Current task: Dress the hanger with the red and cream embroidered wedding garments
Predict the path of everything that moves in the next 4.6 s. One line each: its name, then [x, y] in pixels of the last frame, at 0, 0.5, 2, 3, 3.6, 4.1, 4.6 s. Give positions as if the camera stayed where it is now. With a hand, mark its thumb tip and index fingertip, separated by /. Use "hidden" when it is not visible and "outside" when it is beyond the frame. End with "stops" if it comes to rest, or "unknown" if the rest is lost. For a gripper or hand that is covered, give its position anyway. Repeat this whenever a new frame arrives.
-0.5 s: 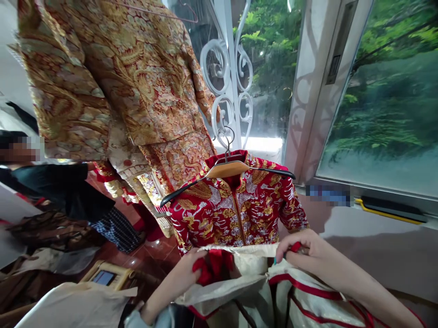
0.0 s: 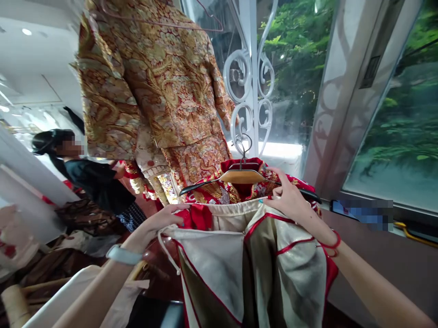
cream embroidered skirt with red trim: [250, 264] [246, 250] [262, 264] [254, 261] [285, 257] [255, 250] [249, 240]
right hand: [267, 200]/[268, 172] [261, 191]/[262, 186] [274, 183]/[274, 177] [336, 255]/[322, 244] [380, 180]/[340, 163] [328, 162]/[302, 151] [332, 176]/[325, 178]

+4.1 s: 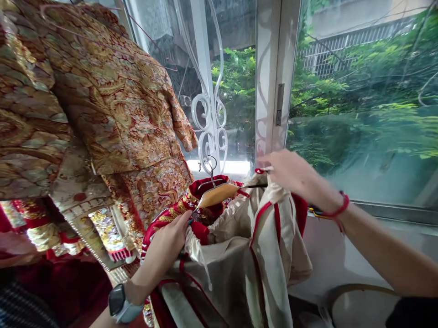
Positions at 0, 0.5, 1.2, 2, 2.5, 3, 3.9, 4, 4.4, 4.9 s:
cream embroidered skirt with red trim: [233, 264] [225, 258] [231, 249] [236, 255] [222, 254] [221, 268] [213, 270] [214, 269] [219, 268] [224, 267]
left hand: [183, 223]/[191, 212] [181, 217]/[184, 214] [181, 217]/[183, 218] [185, 222]/[188, 223] [183, 217]/[184, 216] [173, 218]/[173, 230] [195, 203]/[198, 197] [194, 205]/[197, 196] [153, 224]/[161, 236] [147, 226]/[141, 239]
right hand: [270, 174]/[253, 168] [274, 184]/[270, 186] [292, 215]/[292, 219] [300, 175]/[281, 166] [281, 225]/[272, 203] [247, 192]/[238, 186] [246, 196]/[236, 193] stops

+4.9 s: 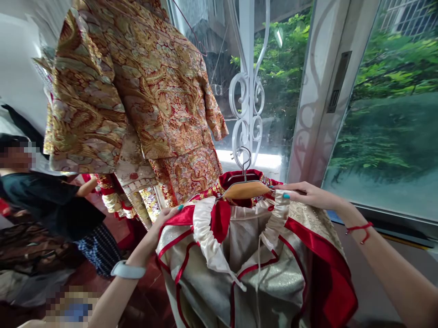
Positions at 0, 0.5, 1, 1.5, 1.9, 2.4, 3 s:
cream embroidered skirt with red trim: [253, 264] [246, 271] [247, 268] [249, 259] [252, 266] [249, 263] [245, 260]
left hand: [182, 208]/[177, 219] [188, 208]/[180, 205] [169, 253]/[163, 241] [236, 278]/[234, 267] [247, 295]/[249, 291] [224, 299]/[228, 311] [250, 297]/[250, 305]
right hand: [284, 196]/[271, 190] [284, 199]/[271, 192] [288, 195]/[280, 186] [242, 264]/[243, 264] [253, 287]/[254, 286] [256, 290]/[256, 287] [259, 298]/[255, 286]

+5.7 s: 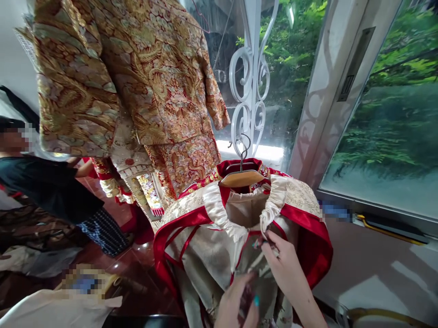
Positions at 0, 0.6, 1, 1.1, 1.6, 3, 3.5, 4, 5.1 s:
cream embroidered skirt with red trim: [241, 251] [240, 250] [240, 253] [239, 253] [238, 252] [233, 259] [234, 245] [242, 246] [239, 250]
left hand: [253, 297]/[255, 280] [247, 250]/[250, 242] [250, 254]/[254, 255] [250, 254]/[254, 258] [248, 251]/[248, 238] [244, 237]/[249, 230] [227, 263]/[228, 259] [177, 200]/[179, 204] [177, 211]/[178, 212]
right hand: [262, 241]/[262, 252] [249, 239]/[250, 231] [252, 240]/[248, 238] [253, 239]/[248, 238] [249, 238]/[246, 233] [243, 220]/[262, 232] [282, 222]/[282, 227] [300, 194]/[293, 184] [288, 209]/[281, 207]

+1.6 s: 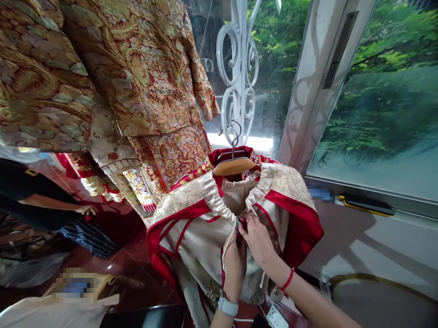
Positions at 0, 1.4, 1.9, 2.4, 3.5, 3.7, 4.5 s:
left hand: [243, 237]/[242, 225] [238, 223]/[243, 216] [222, 249]/[223, 245] [168, 193]/[171, 197] [169, 203]/[170, 205] [174, 205]/[172, 210] [158, 211]/[159, 208]
right hand: [242, 224]/[240, 220] [237, 205]/[255, 215] [274, 205]/[274, 210] [290, 179]/[283, 170] [278, 192]/[272, 191] [206, 276]/[205, 258] [240, 199]/[242, 206]

